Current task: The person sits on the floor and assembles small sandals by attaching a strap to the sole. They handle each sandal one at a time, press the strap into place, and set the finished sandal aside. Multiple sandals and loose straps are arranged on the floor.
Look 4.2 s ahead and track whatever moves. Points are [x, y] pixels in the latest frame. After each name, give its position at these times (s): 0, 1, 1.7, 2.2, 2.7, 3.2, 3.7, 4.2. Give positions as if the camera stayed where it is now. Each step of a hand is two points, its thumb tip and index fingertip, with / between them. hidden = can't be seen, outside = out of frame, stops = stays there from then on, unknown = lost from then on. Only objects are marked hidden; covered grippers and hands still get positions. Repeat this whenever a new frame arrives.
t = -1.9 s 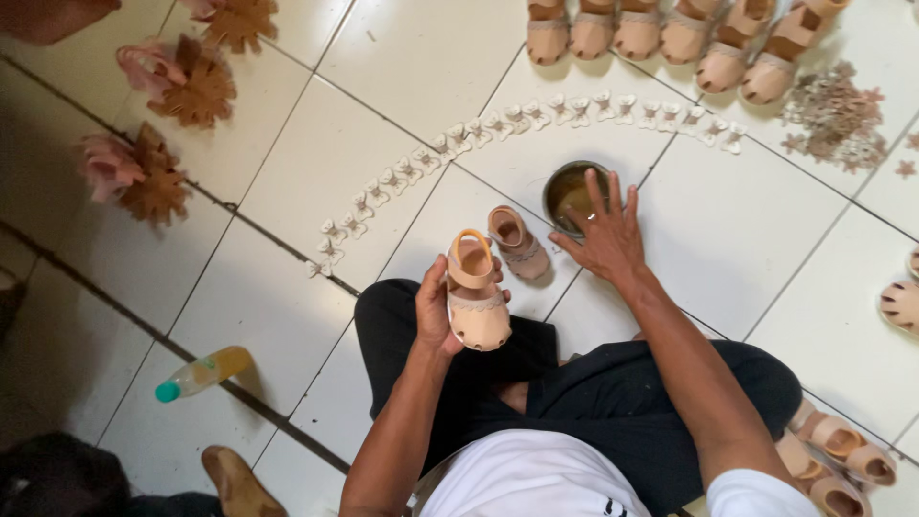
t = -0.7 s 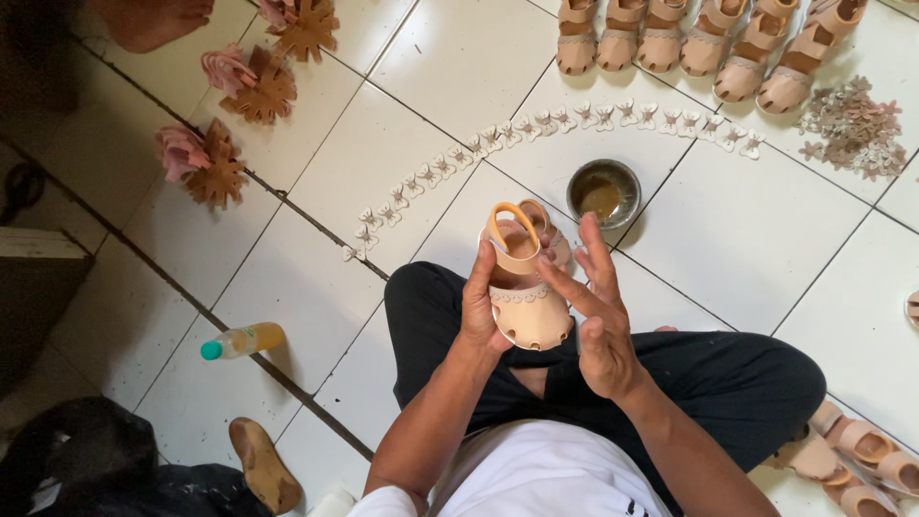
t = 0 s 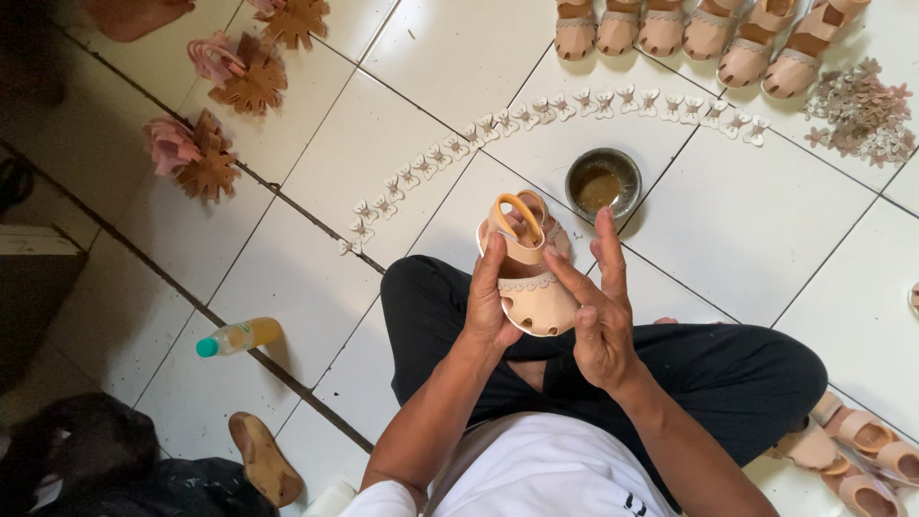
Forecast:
peach toddler sandal: [528, 273] [480, 240] [467, 224] stops
peach toddler sandal: [543, 218] [543, 218] [542, 249] [557, 262] [564, 268] [573, 263] [581, 261] [583, 261]
left hand: [492, 234]/[527, 213] [443, 200]/[466, 195] [518, 206]/[527, 198] [543, 227]/[539, 211] [566, 222]/[554, 224] [576, 207]/[571, 216] [586, 221]/[563, 208] [592, 230]/[568, 210]
right hand: [593, 308]/[549, 255] [565, 250]/[591, 197] [560, 249]/[589, 183] [594, 251]/[626, 191] [588, 276]/[601, 266] [616, 289]/[641, 272] [616, 277]/[654, 229] [612, 267]/[646, 223]

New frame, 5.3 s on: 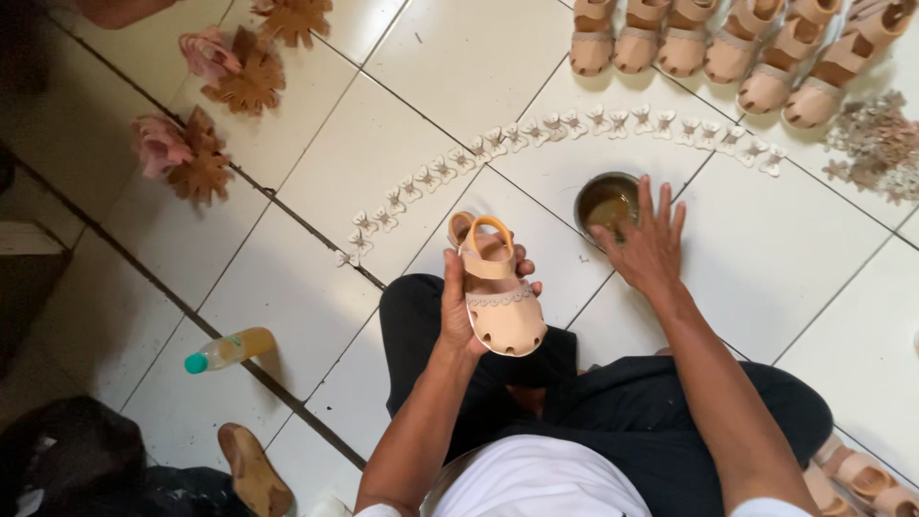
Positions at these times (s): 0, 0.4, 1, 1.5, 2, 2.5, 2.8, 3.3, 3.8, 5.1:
peach toddler sandal: [461, 230] [461, 230] [461, 230] [461, 230] [461, 230] [461, 230] [461, 230] [474, 249] [497, 237] [484, 282]
peach toddler sandal: [498, 292] [509, 302] [522, 321] [524, 312] [531, 316] [550, 308] [569, 303] [595, 281] [617, 285] [538, 339]
left hand: [442, 248]/[508, 240] [456, 265]/[513, 248] [471, 290]/[520, 274] [493, 293]/[515, 276] [496, 287]/[526, 275] [536, 291]/[533, 271] [527, 277]/[520, 257] [501, 272]/[457, 261] [503, 279]/[475, 236] [438, 272]/[509, 266]
right hand: [589, 227]/[611, 219] [640, 338]/[578, 288] [617, 397]/[537, 322] [553, 402]/[551, 317] [570, 392]/[567, 310] [556, 366]/[605, 287] [565, 349]/[607, 284] [586, 321]/[637, 274] [612, 325]/[664, 278] [537, 407]/[610, 333]

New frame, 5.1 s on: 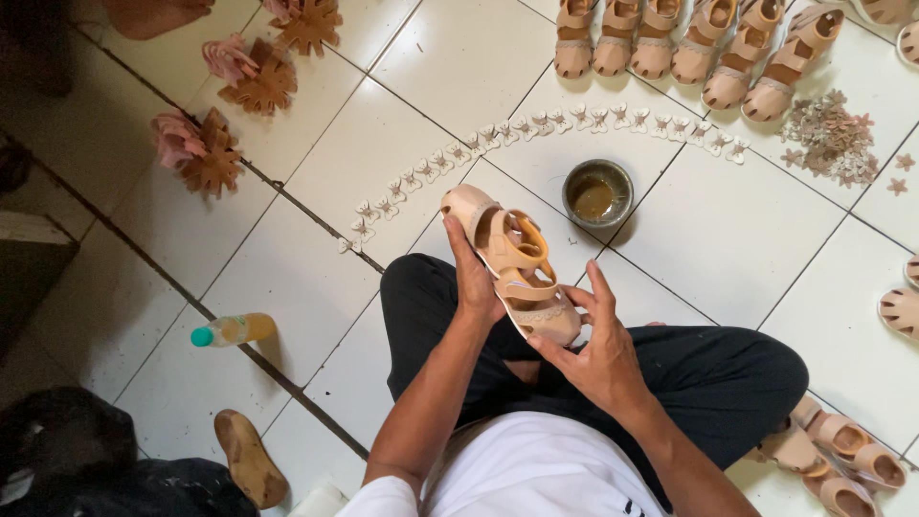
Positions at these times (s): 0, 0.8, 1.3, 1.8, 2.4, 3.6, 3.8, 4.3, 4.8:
peach toddler sandal: [485, 230] [503, 215] [516, 31] outside [535, 9] stops
peach toddler sandal: [534, 294] [530, 278] [525, 118] [529, 32] [528, 57] stops
peach toddler sandal: [793, 449] [793, 449] [793, 449] [793, 449] [793, 449] [834, 464] [900, 431] [642, 250] [580, 255]
peach toddler sandal: hidden hidden hidden hidden [795, 393] [803, 402] [884, 428] [561, 254] [521, 211]
left hand: [444, 218]/[508, 214] [469, 209]/[520, 206] [507, 236]/[514, 168] [509, 253]/[512, 186] [510, 255]/[516, 185] [806, 435]/[844, 432] [877, 431]/outside [560, 244]/[551, 212] [543, 225]/[528, 205]
right hand: [535, 338]/[599, 260] [525, 260]/[572, 196] [514, 54]/outside [504, 5]/outside [775, 377]/[840, 389] [861, 493]/outside outside [683, 242]/[733, 214] [607, 226]/[630, 201]

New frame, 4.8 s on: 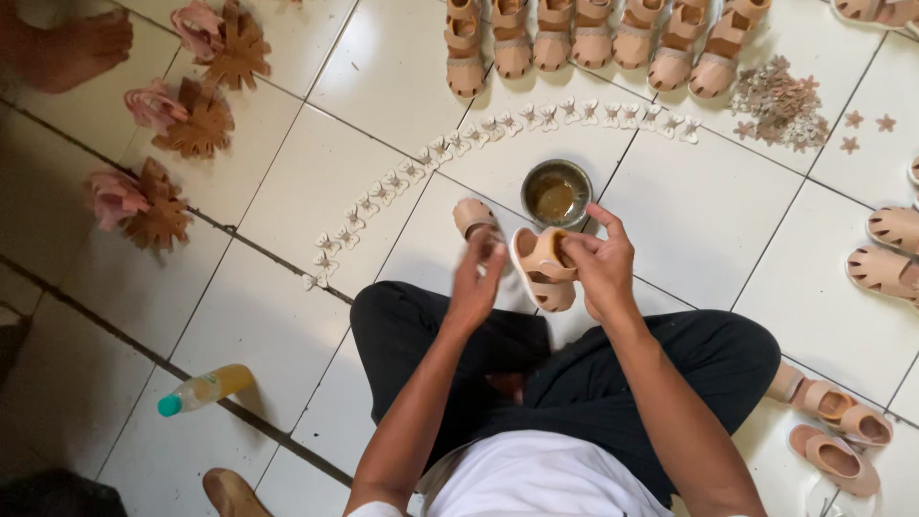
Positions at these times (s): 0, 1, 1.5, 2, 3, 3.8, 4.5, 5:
peach toddler sandal: [546, 267] [516, 311] [499, 301] [494, 282] [531, 260] [535, 244] [558, 295] [557, 295]
left hand: [501, 244]/[484, 223] [480, 260]/[538, 274] [445, 268]/[503, 259] [480, 250]/[479, 244] [507, 255]/[520, 249] [533, 265]/[538, 254] [537, 275]/[547, 278] [543, 284]/[545, 285]
right hand: [566, 237]/[587, 206] [593, 277]/[619, 235] [535, 271]/[563, 221] [506, 267]/[504, 233] [531, 267]/[571, 203] [570, 242]/[609, 228] [609, 309]/[629, 246] [585, 304]/[612, 227]

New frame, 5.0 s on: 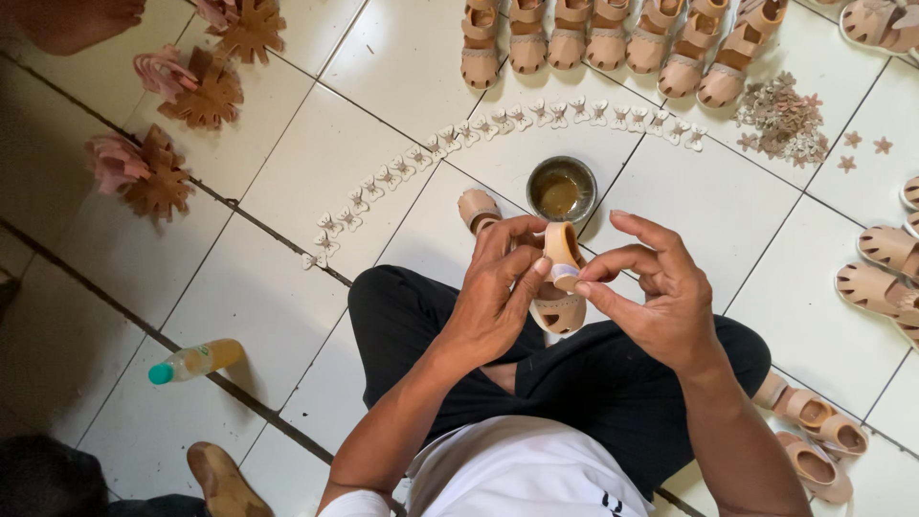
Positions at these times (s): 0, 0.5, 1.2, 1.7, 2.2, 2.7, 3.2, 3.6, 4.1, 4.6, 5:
peach toddler sandal: [559, 280] [555, 282] [547, 281] [481, 274] [473, 250] [491, 263] [496, 264] [495, 268] [499, 272] [592, 229] [640, 201]
left hand: [548, 265]/[548, 268] [550, 269]/[548, 269] [540, 274]/[535, 255] [442, 240]/[492, 237] [429, 223]/[477, 206] [453, 232]/[491, 217] [462, 232]/[491, 218] [477, 232]/[483, 218] [485, 232]/[485, 225] [496, 244]/[483, 223] [502, 251]/[499, 235]
right hand: [586, 289]/[618, 214] [577, 283]/[598, 224] [550, 281]/[607, 204] [544, 229]/[562, 196] [552, 219]/[571, 224] [575, 277]/[508, 250] [567, 284]/[511, 248] [520, 310]/[517, 247] [537, 305]/[545, 239] [573, 268]/[632, 216] [615, 223]/[674, 179]

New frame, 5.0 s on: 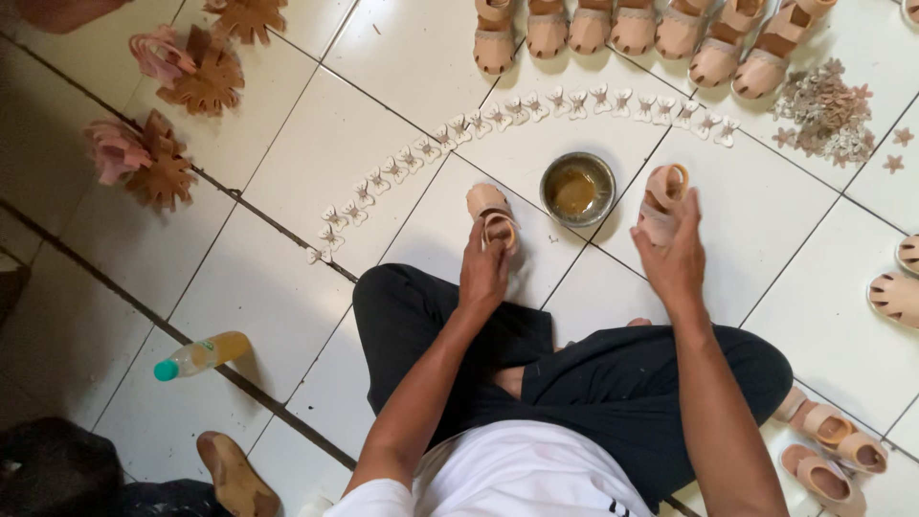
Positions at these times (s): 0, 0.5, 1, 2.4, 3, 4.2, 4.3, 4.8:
peach toddler sandal: [662, 205] [678, 224] stops
peach toddler sandal: [491, 220] [545, 355] [588, 379] [670, 368] [666, 407] [640, 394] [638, 386] [563, 321]
left hand: [512, 253]/[509, 236] [504, 290]/[505, 296] [528, 304]/[529, 229] [583, 291]/[593, 290] [578, 308]/[568, 318] [601, 338]/[600, 329] [596, 341]/[596, 332] [524, 271]/[543, 249]
right hand: [633, 228]/[701, 184] [560, 317]/[579, 225] [591, 307]/[633, 240] [660, 267]/[737, 216] [665, 322]/[743, 295] [619, 355]/[687, 269] [610, 344]/[673, 262] [567, 299]/[629, 244]

